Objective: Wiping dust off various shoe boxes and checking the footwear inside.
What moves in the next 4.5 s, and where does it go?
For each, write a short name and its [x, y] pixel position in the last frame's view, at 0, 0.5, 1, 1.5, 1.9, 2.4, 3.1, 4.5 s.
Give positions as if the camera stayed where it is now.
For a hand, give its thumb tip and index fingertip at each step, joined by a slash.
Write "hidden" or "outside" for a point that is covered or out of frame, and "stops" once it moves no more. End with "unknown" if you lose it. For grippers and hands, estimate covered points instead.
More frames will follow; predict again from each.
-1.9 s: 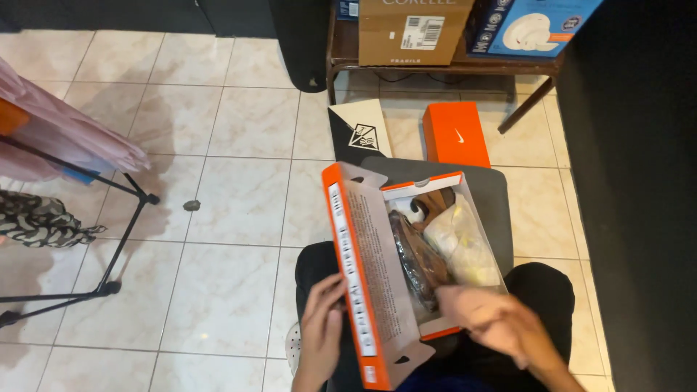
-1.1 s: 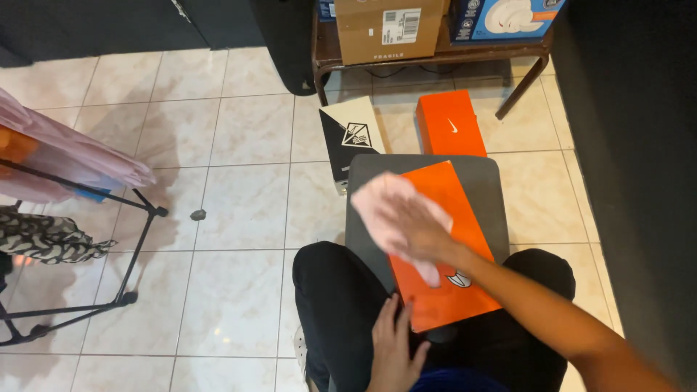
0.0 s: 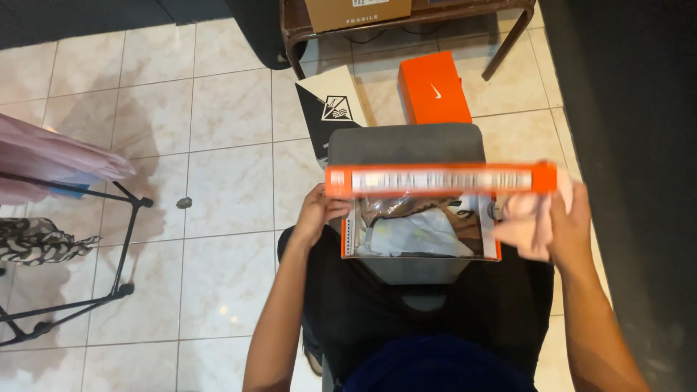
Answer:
orange NikeCraft shoe box: [425, 212] [420, 188] [420, 188] [436, 199] [431, 213] stops
pink cloth: [531, 220] [509, 232] [520, 175] [542, 201] [571, 255] [428, 289] [456, 215] [421, 211]
plastic-wrapped brown sneaker: [401, 206] [418, 194] [395, 200] [313, 323] [342, 277] [419, 236] [424, 240] [467, 236]
left hand: [334, 196]/[344, 189] [407, 214]/[400, 175] [383, 228]/[365, 195] [284, 366]/[360, 330] [316, 292]/[363, 261] [395, 225]/[421, 227] [395, 230]/[409, 229] [415, 265]/[392, 227]
right hand: [550, 198]/[554, 189] [529, 219]/[533, 214] [540, 162]/[530, 163] [570, 163]/[556, 163] [613, 260]/[577, 271] [444, 307]/[407, 274] [472, 236]/[461, 221] [487, 226]/[468, 217]

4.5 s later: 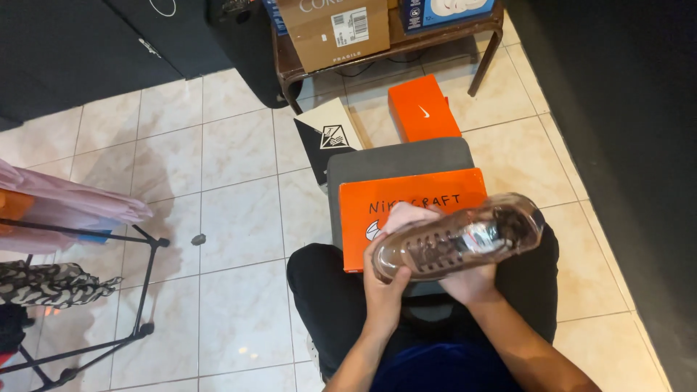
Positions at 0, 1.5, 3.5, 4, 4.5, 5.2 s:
orange NikeCraft shoe box: [414, 218] [420, 211] hidden hidden outside outside
pink cloth: [412, 220] [410, 146] stops
plastic-wrapped brown sneaker: [457, 240] outside stops
left hand: [407, 270]/[386, 237] [365, 235]/[352, 211] unknown
right hand: [475, 228]/[457, 222] [483, 152]/[490, 144] unknown

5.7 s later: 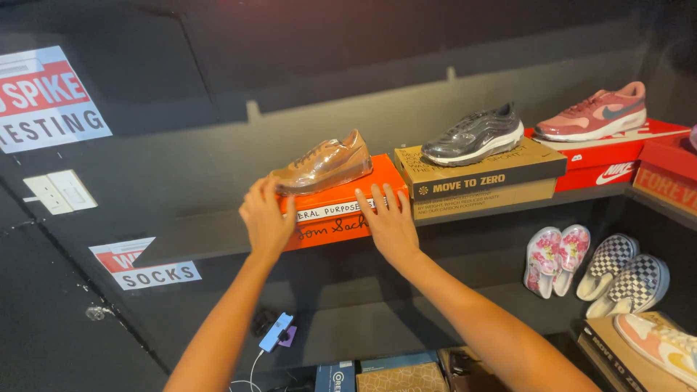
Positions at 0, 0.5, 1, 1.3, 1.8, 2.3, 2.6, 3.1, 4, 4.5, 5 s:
left hand: [287, 197]/[275, 179] [308, 206]/[299, 189] [312, 341]/[299, 313] outside outside outside outside outside outside outside outside
right hand: [374, 217]/[358, 193] [373, 234]/[360, 196] [392, 281]/[386, 244] outside outside outside outside outside outside outside outside

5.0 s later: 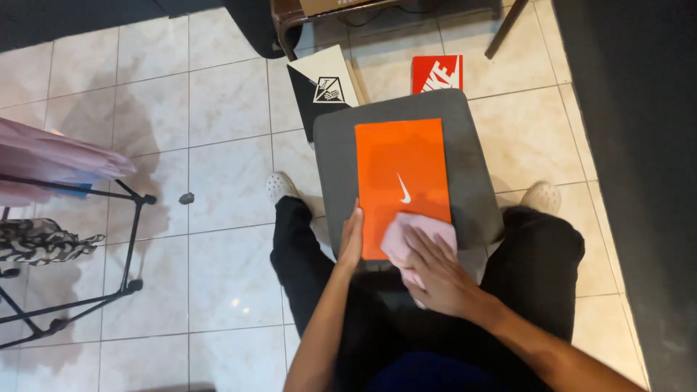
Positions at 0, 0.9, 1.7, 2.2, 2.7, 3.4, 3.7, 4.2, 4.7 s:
pink cloth: [416, 242] [382, 192] [446, 146] [363, 165] [452, 190] [417, 138] [429, 217] [386, 190] [426, 242]
orange shoe box with white swoosh: [403, 187] [379, 148] [383, 153] [395, 139] [392, 172] [392, 185] [395, 182] [399, 185] [406, 185]
left hand: [359, 207]/[362, 196] [348, 190]/[347, 171] [319, 153]/[324, 150] [316, 201]/[316, 194] [368, 201]/[363, 193] [374, 204]/[363, 191] [370, 200]/[360, 187] [364, 201]/[363, 193] [374, 207]/[364, 195]
right hand: [406, 280]/[404, 252] [366, 210]/[350, 180] [433, 152]/[447, 129] [330, 169]/[320, 146] [440, 177]/[458, 150] [382, 141]/[385, 112] [404, 225]/[403, 190] [364, 196]/[357, 186] [399, 231]/[404, 225]

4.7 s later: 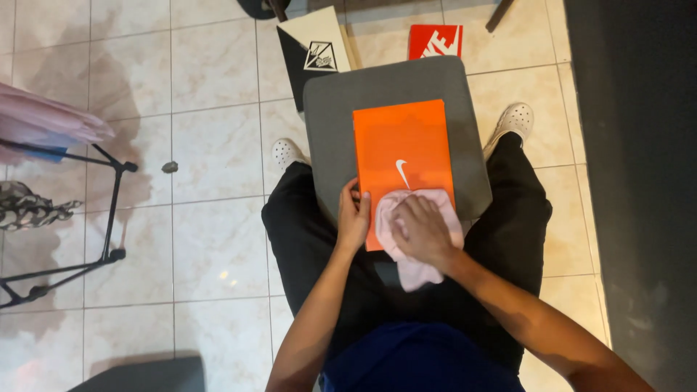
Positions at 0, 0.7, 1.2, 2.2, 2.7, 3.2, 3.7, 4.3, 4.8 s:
pink cloth: [418, 234] [428, 183] [426, 131] [430, 163] [432, 169] [439, 232] [485, 208] [442, 140] [456, 187]
orange shoe box with white swoosh: [404, 174] [404, 175] [402, 172] [404, 169] [403, 168] [405, 167] [380, 148] [376, 144] [386, 169]
left hand: [366, 195]/[357, 181] [354, 189]/[360, 184] [369, 184]/[357, 168] [366, 181]/[356, 167] [366, 181]/[356, 167] [370, 183]/[359, 166] [357, 126]/[371, 115] [329, 166]/[306, 147] [340, 181]/[320, 157]
right hand: [391, 221]/[397, 215] [410, 183]/[410, 142] [421, 108]/[440, 98] [436, 133]/[440, 138] [436, 143]/[440, 148] [444, 208]/[455, 200] [504, 215]/[498, 204] [445, 109]/[449, 96] [445, 170]/[464, 159]

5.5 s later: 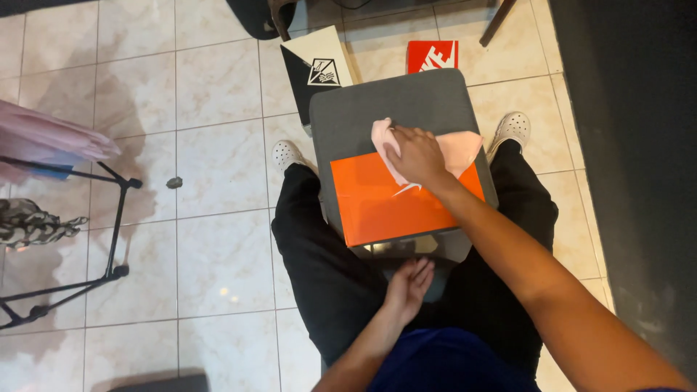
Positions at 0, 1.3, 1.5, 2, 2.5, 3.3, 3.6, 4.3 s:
pink cloth: [425, 150] [472, 138] [479, 150] [479, 221] [403, 155] [421, 139] [419, 209] [443, 167]
orange shoe box with white swoosh: [407, 194] [402, 191] [402, 191] [402, 191] [399, 188] [402, 173] [394, 171] [377, 171]
left hand: [417, 266]/[418, 261] [331, 166]/[318, 163] [336, 169]/[321, 165] [363, 289]/[373, 291] [361, 231]/[362, 219] [364, 190]/[355, 166] [372, 215]/[361, 195] [361, 224]/[338, 208]
right hand: [384, 147]/[388, 132] [454, 144]/[478, 129] [462, 155]/[485, 140] [483, 226]/[503, 197] [398, 156]/[407, 153] [399, 130]/[417, 101] [390, 223]/[386, 190] [424, 134]/[444, 134]

